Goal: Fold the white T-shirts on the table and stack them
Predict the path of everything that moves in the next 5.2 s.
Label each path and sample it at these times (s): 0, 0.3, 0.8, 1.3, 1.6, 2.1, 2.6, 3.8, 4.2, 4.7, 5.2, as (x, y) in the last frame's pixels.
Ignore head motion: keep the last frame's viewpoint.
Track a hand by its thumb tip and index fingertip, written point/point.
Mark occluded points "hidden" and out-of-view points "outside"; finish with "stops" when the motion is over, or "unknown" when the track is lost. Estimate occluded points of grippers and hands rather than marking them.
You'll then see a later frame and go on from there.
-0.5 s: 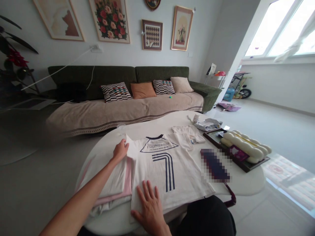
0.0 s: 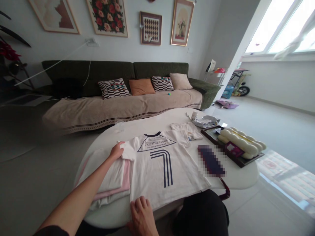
white T-shirt with navy number 7: (163, 165) (163, 166) (170, 164) (170, 165) (170, 165) (169, 166) (169, 165) (169, 166) (166, 168) (165, 170) (164, 170)
left hand: (126, 146)/(124, 143) (126, 144)/(124, 142) (157, 134)/(155, 132) (154, 138)/(154, 133) (155, 149)/(153, 141) (156, 150)/(154, 142) (162, 147)/(160, 140) (164, 148)/(161, 140) (162, 150)/(161, 141) (159, 149)/(160, 143) (160, 149)/(159, 144)
right hand: (130, 220)/(130, 206) (137, 209)/(133, 207) (164, 189)/(163, 189) (163, 192)/(165, 194) (164, 196)/(167, 196) (148, 193)/(148, 175) (147, 193)/(149, 174) (182, 133)/(184, 132) (160, 146)/(157, 143) (155, 147)/(155, 143) (151, 146)/(152, 144)

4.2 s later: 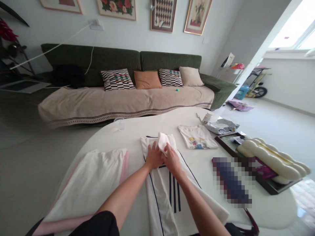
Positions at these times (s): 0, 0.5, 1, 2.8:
right hand: (166, 154)/(163, 150) (160, 154)/(159, 149) (154, 153)/(156, 151) (181, 211)/(179, 211)

